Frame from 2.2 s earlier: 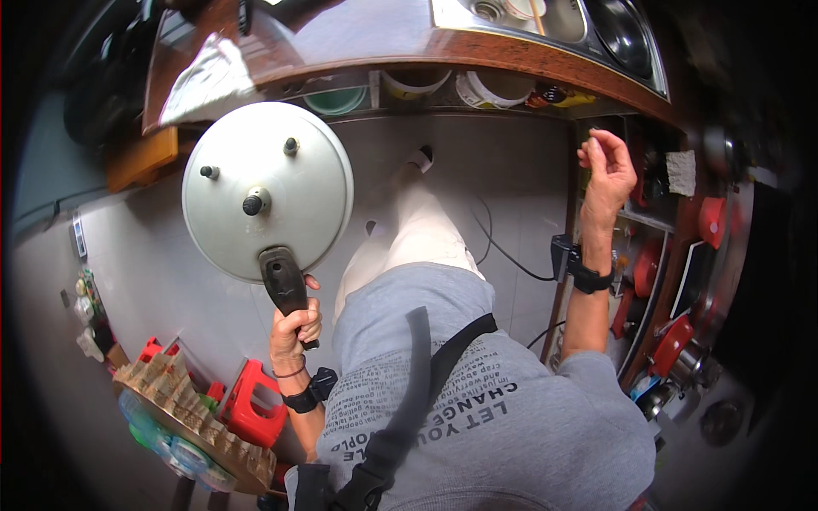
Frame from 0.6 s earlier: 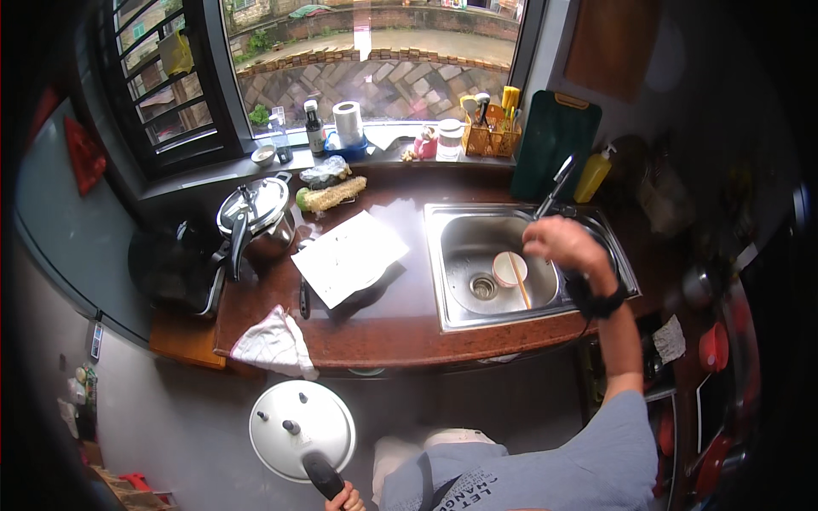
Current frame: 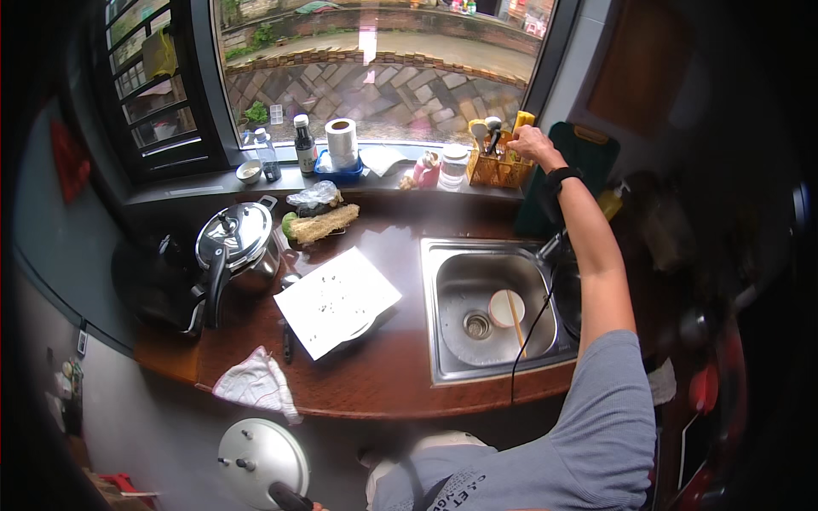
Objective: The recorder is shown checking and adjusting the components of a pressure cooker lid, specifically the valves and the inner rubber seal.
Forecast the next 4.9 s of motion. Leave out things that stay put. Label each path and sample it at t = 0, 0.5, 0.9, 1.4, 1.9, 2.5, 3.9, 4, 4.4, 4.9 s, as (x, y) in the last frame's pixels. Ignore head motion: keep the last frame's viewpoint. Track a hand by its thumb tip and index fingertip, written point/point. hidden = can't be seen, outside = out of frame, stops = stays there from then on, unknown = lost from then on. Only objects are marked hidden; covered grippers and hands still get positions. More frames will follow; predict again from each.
silver pressure cooker lid with black handle: (262, 465) (285, 468) (280, 449) (319, 408) (416, 396) (413, 392) (407, 394) stops
kitchen knife with black handle: (493, 141) (492, 145) (526, 133) (614, 296) (505, 381) (495, 390) (475, 390) (474, 392) (474, 401) (479, 395)
left hand: (312, 505)/outside (345, 505)/outside (342, 493)/(344, 505) (352, 495)/(349, 490) (417, 466)/(414, 467) (422, 457)/(420, 458) (400, 443)/(408, 457) (400, 444)/(408, 457) (395, 443)/(404, 456) (391, 445)/(402, 459)
right hand: (510, 144)/(517, 143) (492, 133)/(496, 133) (554, 118)/(557, 119) (602, 327)/(591, 307) (528, 414)/(522, 400) (521, 413)/(513, 405) (494, 417)/(492, 396) (495, 421)/(494, 397) (497, 428)/(495, 407) (503, 417)/(501, 409)

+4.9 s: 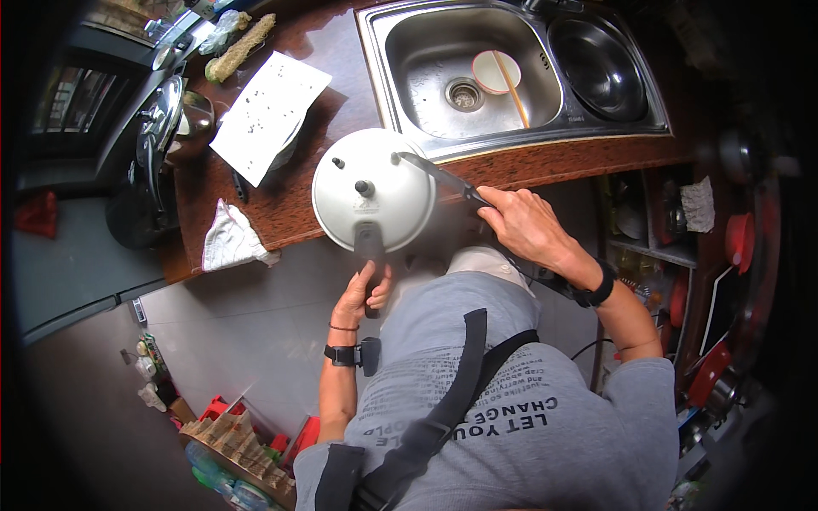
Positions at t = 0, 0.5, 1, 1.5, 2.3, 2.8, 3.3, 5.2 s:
silver pressure cooker lid with black handle: (373, 194) (375, 196) (374, 197) (373, 196) (370, 198) (371, 196) (374, 197) (357, 234)
kitchen knife with black handle: (450, 180) (450, 151) (445, 162) (447, 195) (437, 209) (444, 200) (437, 205) outside
left hand: (369, 260)/(388, 275) (369, 262)/(390, 276) (372, 262)/(389, 279) (370, 263)/(387, 278) (368, 260)/(390, 276) (372, 262)/(388, 271) (378, 263)/(393, 277) (368, 300)/(374, 310)
right hand: (486, 210)/(485, 199) (490, 161)/(489, 154) (475, 200)/(473, 187) (491, 233)/(477, 201) (449, 242)/(452, 241) (473, 238)/(479, 228) (480, 252)/(463, 215) outside

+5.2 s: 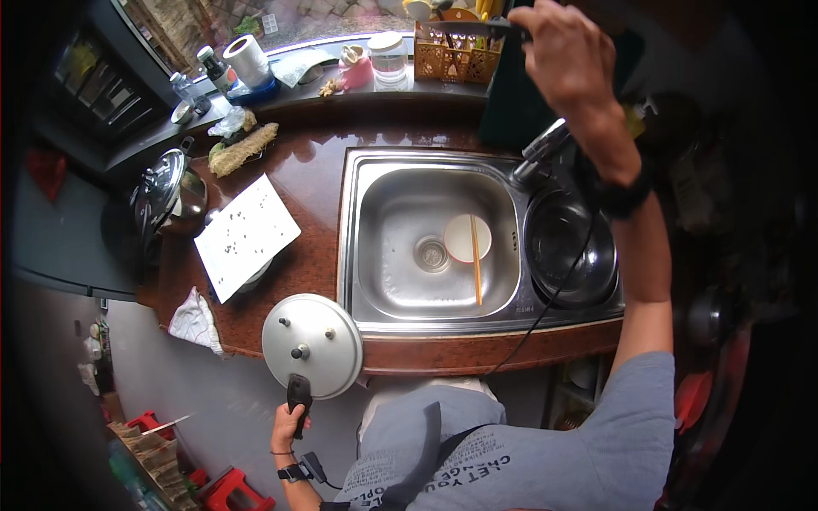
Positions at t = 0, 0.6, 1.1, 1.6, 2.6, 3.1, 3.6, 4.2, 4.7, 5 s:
silver pressure cooker lid with black handle: (312, 347) (326, 340) (328, 347) (332, 334) stops
kitchen knife with black handle: (483, 28) (485, 17) (472, 10) (472, 10) hidden hidden hidden hidden hidden hidden
left hand: (302, 404)/(305, 413) (313, 396)/(314, 401) (314, 403)/(315, 409) (318, 393)/(316, 399) (321, 391)/(320, 396) (319, 391)/(315, 397) stops
right hand: (527, 49)/(517, 30) outside outside (384, 214)/(376, 204) (369, 320)/(373, 318) stops

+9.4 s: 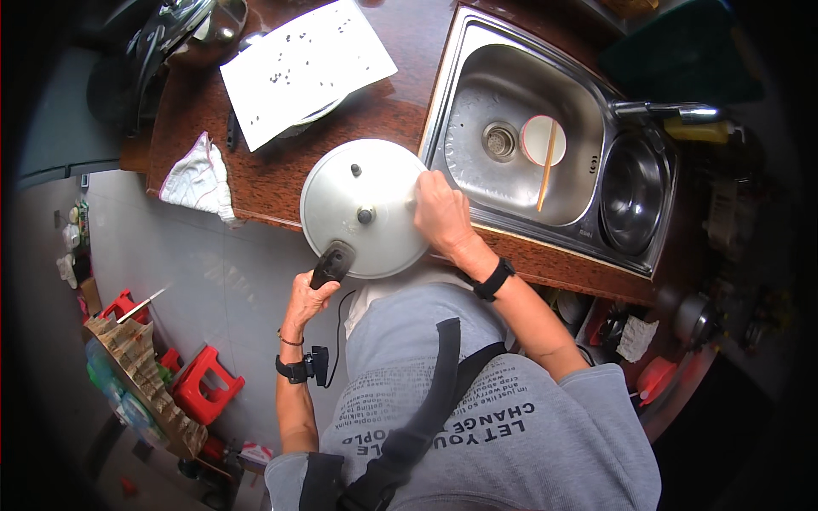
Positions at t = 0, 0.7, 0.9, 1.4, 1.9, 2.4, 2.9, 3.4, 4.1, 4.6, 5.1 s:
silver pressure cooker lid with black handle: (367, 212) (367, 207) (366, 206) (368, 205) (369, 206) (371, 206) (372, 204) (373, 205) (371, 205) (372, 205) (388, 206)
left hand: (341, 281)/(329, 288) (336, 277)/(327, 288) (336, 275)/(328, 287) (339, 274)/(332, 282) (342, 274)/(334, 282) (344, 276)/(336, 281) (344, 270)/(333, 282) (346, 268)/(338, 280) (346, 267)/(339, 275) (350, 268)/(340, 276) (364, 273)/(349, 281)
right hand: (425, 195)/(427, 186) (429, 203)/(423, 195) (424, 203)/(427, 200) (418, 206)/(424, 205) (417, 212)/(423, 208) (446, 205)/(438, 195) (437, 213)/(427, 207) (423, 209)/(420, 202) (431, 196)/(409, 188) (428, 202)/(417, 194) (435, 145)/(432, 146)

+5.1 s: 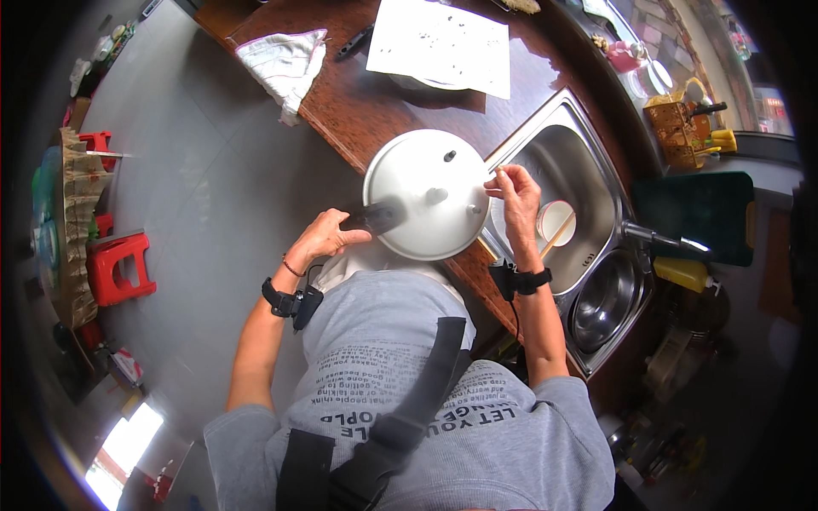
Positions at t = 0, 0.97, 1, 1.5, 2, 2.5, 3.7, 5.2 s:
silver pressure cooker lid with black handle: (426, 195) (363, 225) (353, 228) (259, 295) (275, 314) (288, 329) (285, 327) (311, 314)
left hand: (371, 239)/(347, 239) (337, 308)/(323, 313) (331, 311)/(317, 317) (267, 356)/(268, 366) (284, 369)/(285, 379) (294, 385)/(290, 390) (297, 379)/(293, 383) (313, 379)/(309, 386)
right hand: (499, 171)/(494, 170) (485, 269)/(483, 266) (481, 271)/(479, 269) (412, 331)/(415, 333) (444, 306)/(444, 305) (427, 287)/(426, 285) (385, 262)/(386, 260) (356, 318)/(358, 307)

